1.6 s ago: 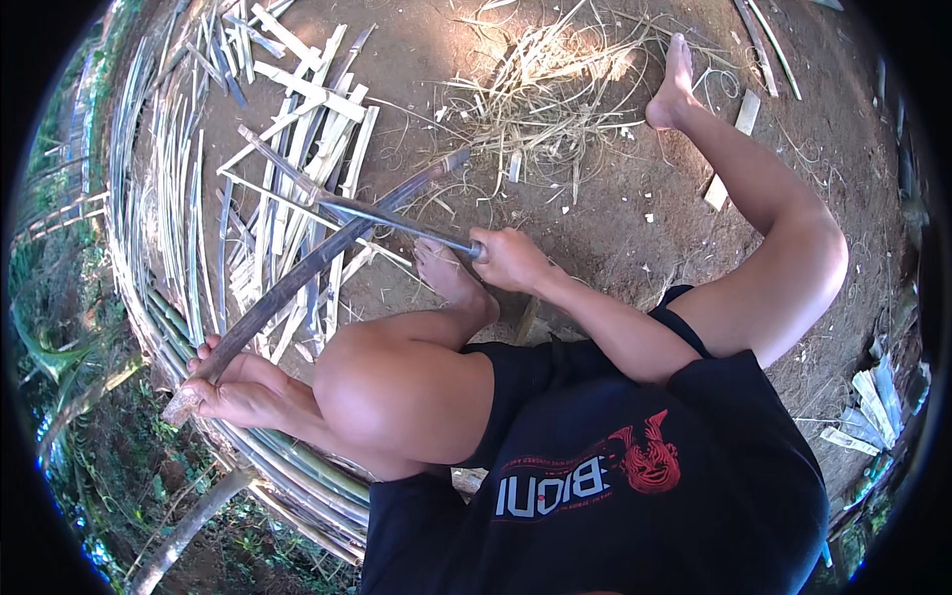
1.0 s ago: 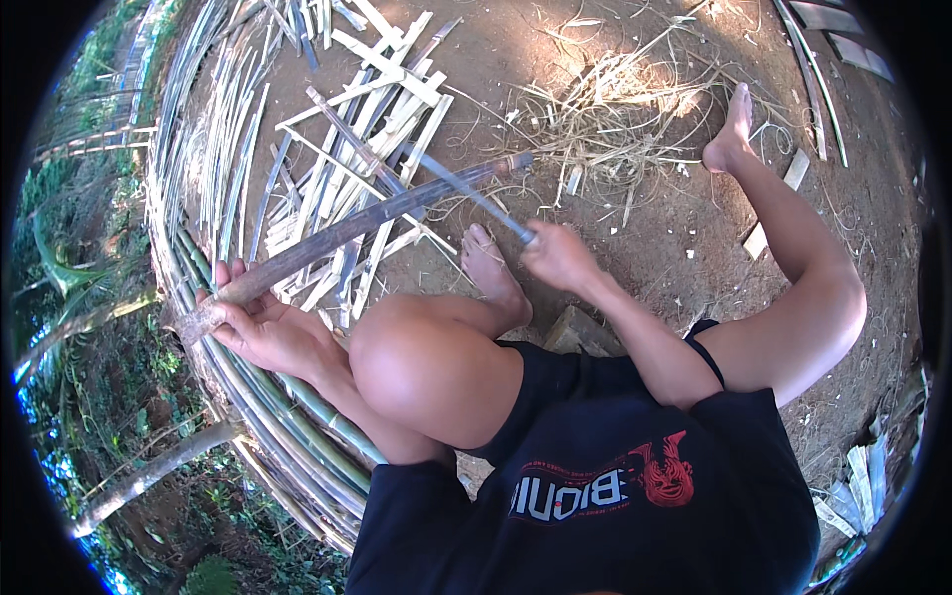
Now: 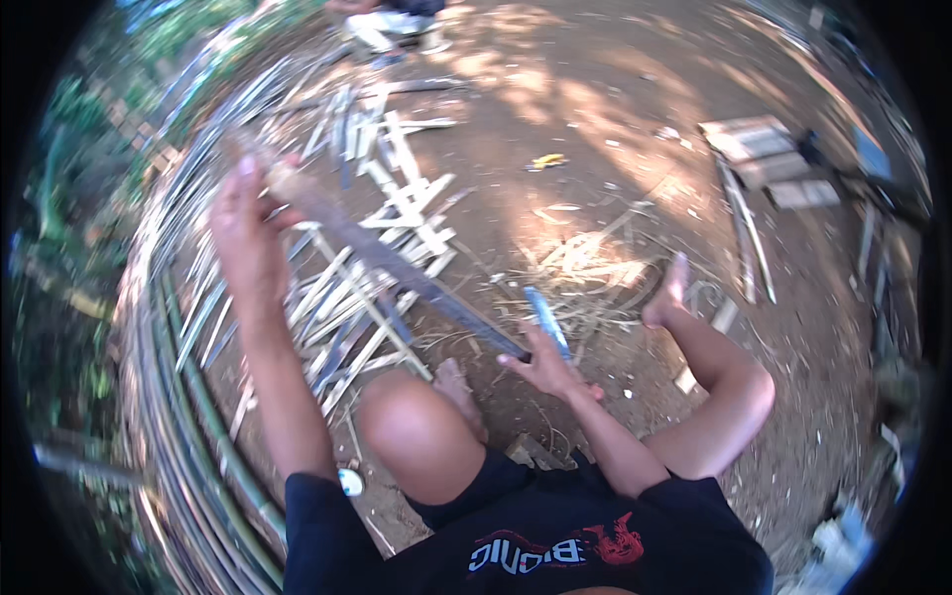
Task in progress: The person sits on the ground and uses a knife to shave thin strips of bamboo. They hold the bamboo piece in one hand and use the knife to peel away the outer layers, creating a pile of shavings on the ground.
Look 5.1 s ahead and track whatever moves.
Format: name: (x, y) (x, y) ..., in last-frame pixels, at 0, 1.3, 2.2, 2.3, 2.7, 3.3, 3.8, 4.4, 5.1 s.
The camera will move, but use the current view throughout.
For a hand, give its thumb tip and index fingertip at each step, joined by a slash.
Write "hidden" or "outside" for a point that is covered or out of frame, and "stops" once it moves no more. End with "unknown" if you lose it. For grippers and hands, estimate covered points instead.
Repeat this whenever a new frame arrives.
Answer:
long knife with reddish wooden handle: (552, 330) (552, 330) (552, 330) (549, 339) (554, 340) (553, 339) (557, 336) (542, 335) (502, 266)
bamboo strip with brown skin and pale inner face: (373, 292) (373, 292) (373, 292) (373, 292) (373, 292) (355, 273) (360, 278) (279, 251) (420, 247)
left hand: (216, 185)/(242, 173) (412, 316)/(423, 316) (397, 358)/(410, 355) (401, 396)/(409, 392) (419, 378)/(402, 379) (396, 349)/(389, 336) (397, 337)/(391, 343) (218, 277)/(228, 285) (336, 180)/(338, 193)
right hand: (496, 362)/(509, 332) (723, 329)/(720, 336) (574, 357)/(583, 367) (570, 373)/(581, 369) (567, 371)/(582, 365) (566, 376)/(578, 370) (570, 372)/(582, 367) (548, 365)/(562, 366) (508, 331)/(520, 331)

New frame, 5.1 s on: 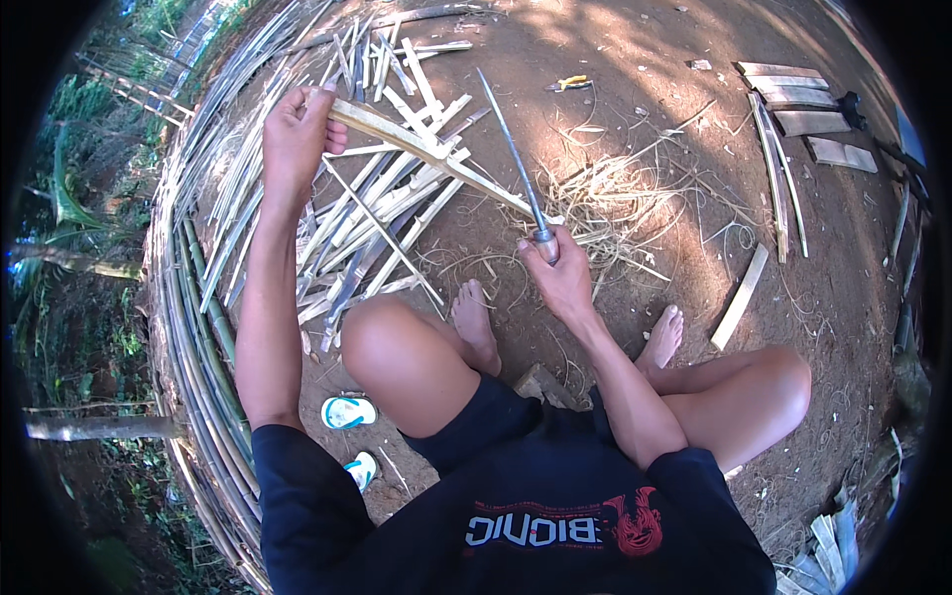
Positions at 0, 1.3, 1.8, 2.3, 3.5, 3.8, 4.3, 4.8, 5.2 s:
long knife with reddish wooden handle: (522, 176) (490, 178) (494, 170) (486, 195) (463, 204) (489, 178) (503, 185) (437, 211) (452, 198)
bamboo strip with brown skin and pale inner face: (431, 153) (410, 150) (423, 173) (452, 154) (465, 173) (461, 132) (427, 161) (456, 184) (473, 173)
left hand: (332, 86)/(336, 100) (320, 111)/(319, 105) (318, 152)/(321, 131) (352, 131)/(371, 103) (352, 143)/(342, 122) (402, 122)/(398, 95) (355, 142)/(354, 115) (332, 148)/(322, 132) (351, 137)/(351, 119)
right hand: (525, 246)/(540, 247) (502, 262)/(518, 261) (510, 264)/(527, 257) (498, 265)/(514, 255) (501, 263)/(516, 252) (509, 256)/(520, 251) (505, 263)/(519, 264) (475, 279)/(492, 271) (484, 277)/(501, 268)

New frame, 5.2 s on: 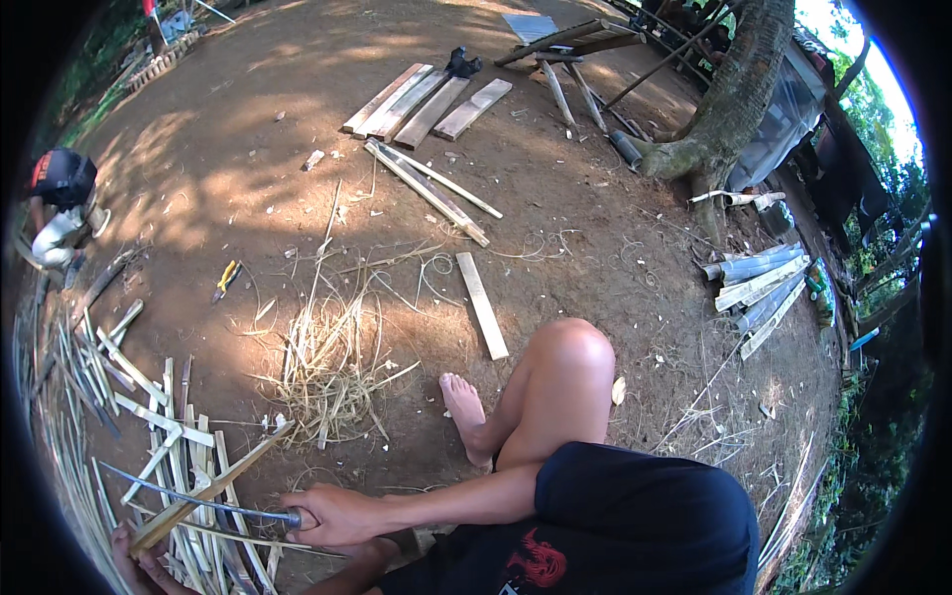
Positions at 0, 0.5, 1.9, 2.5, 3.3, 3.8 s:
long knife with reddish wooden handle: (223, 506) (226, 505) (248, 477) (250, 510) (289, 481) (290, 482)
bamboo strip with brown skin and pale inner face: (211, 489) (211, 495) (208, 503) (234, 545) (237, 529) (232, 540)
left hand: (137, 552)/(123, 532) (144, 551)/(126, 533) (187, 549)/(173, 537) outside outside unknown
right hand: (298, 540)/(300, 520) (295, 532)/(301, 516) (310, 502)/(316, 490) (324, 515)/(320, 507) (338, 490)/(336, 487) (338, 483)/(336, 478)

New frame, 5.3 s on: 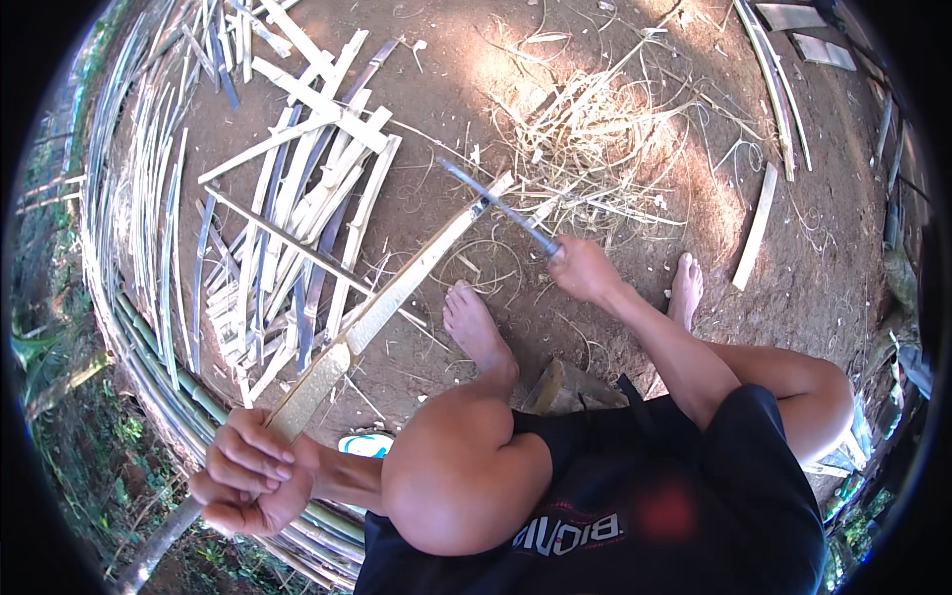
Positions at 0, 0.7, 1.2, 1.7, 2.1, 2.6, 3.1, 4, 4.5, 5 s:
long knife with reddish wooden handle: (513, 216) (519, 202) (413, 297) (519, 202) (488, 226) (537, 207) (502, 214) (542, 214) (567, 242) (567, 242)
bamboo strip with brown skin and pale inner face: (369, 323) (382, 287) (358, 297) (368, 270) (358, 262) (346, 254) (351, 281) (345, 288) (282, 342) (540, 229)
left hand: (201, 519)/(245, 501) (162, 461)/(215, 469) (157, 433)/(201, 450) (141, 397)/(179, 413) (136, 386)/(167, 398) (131, 348)/(159, 369) (156, 395)/(188, 418) (109, 521)/(149, 527) unknown
right hand: (554, 256)/(555, 253) (552, 250)/(551, 249) (498, 305)/(494, 298) (562, 242)/(558, 239) (541, 269)/(536, 260) (567, 249)/(568, 246) (539, 265)/(540, 261) (564, 258)/(567, 258) (495, 286)/(485, 253) (525, 254)/(526, 272)

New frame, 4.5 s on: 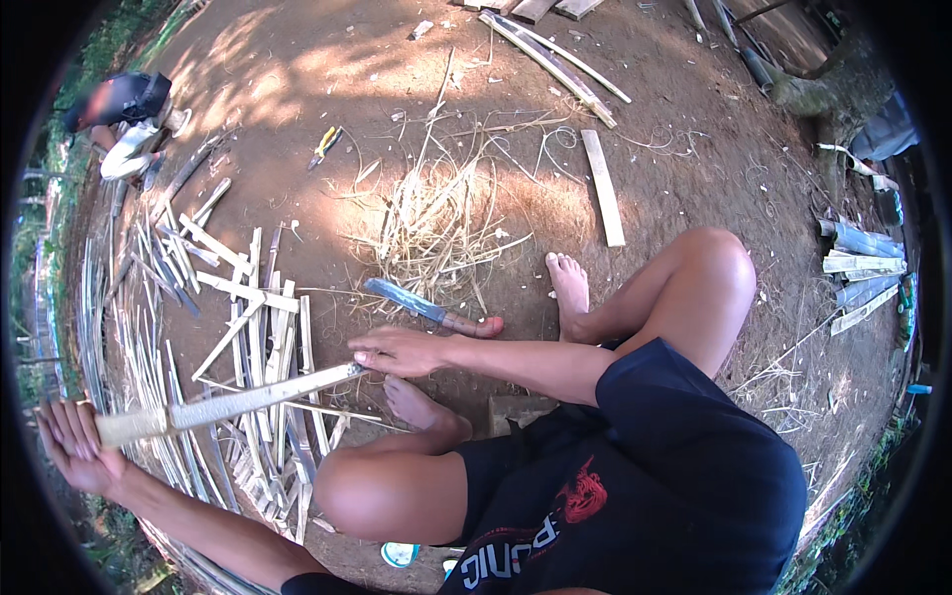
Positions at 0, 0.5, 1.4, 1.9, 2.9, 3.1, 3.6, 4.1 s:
long knife with reddish wooden handle: (427, 309) (427, 309) (427, 309) (421, 322) (412, 308) (362, 347) (351, 358) (336, 386)
bamboo strip with brown skin and pale inner face: (231, 405) (369, 308) (224, 351) (216, 334) (254, 398) (259, 397) (269, 405) (276, 407)
left hand: (43, 409)/(57, 425) (387, 424)/(382, 368) (116, 426)/(115, 410) (90, 388)/(97, 380) (158, 491)/(148, 469) (160, 498)/(152, 476) (156, 514)/(177, 508) (160, 508)/(189, 513)
right hand: (363, 357)/(361, 343) (365, 327)/(380, 339) (462, 334)/(463, 311) (456, 364)/(457, 362) (443, 334)/(445, 332) (425, 359)/(430, 353) (410, 379)/(411, 367) (408, 368)/(410, 364)

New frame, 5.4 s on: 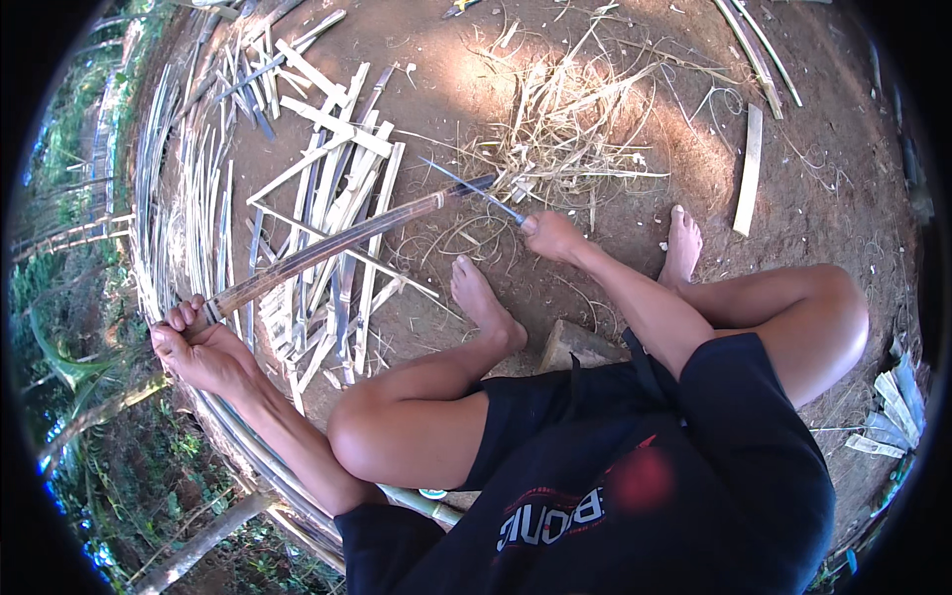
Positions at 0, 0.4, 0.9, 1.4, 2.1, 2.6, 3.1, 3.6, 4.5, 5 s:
long knife with reddish wooden handle: (488, 198) (519, 185) (463, 187) (440, 173) (377, 266) (504, 211) (380, 274) (442, 234) (405, 267) (470, 222)
bamboo strip with brown skin and pale inner face: (339, 242) (334, 244) (314, 238) (266, 275) (299, 278) (301, 271) (303, 285) (313, 289) (314, 289) (320, 287)
left hand: (152, 336)/(172, 333) (157, 330)/(161, 320) (151, 328)/(145, 289) (148, 323)/(128, 306) (158, 356)/(143, 344) (160, 360)/(150, 349) (162, 362)/(152, 360) (172, 375)/(159, 377) (178, 379)/(163, 374) (186, 392)/(169, 391)
right hand: (521, 239)/(524, 240) (553, 215)/(561, 221) (503, 246)/(513, 245) (480, 244)/(493, 242) (469, 283)/(471, 280) (533, 249)/(536, 248) (462, 291)/(464, 282) (479, 276)/(490, 273) (480, 287)/(482, 280) (525, 261)/(527, 259)

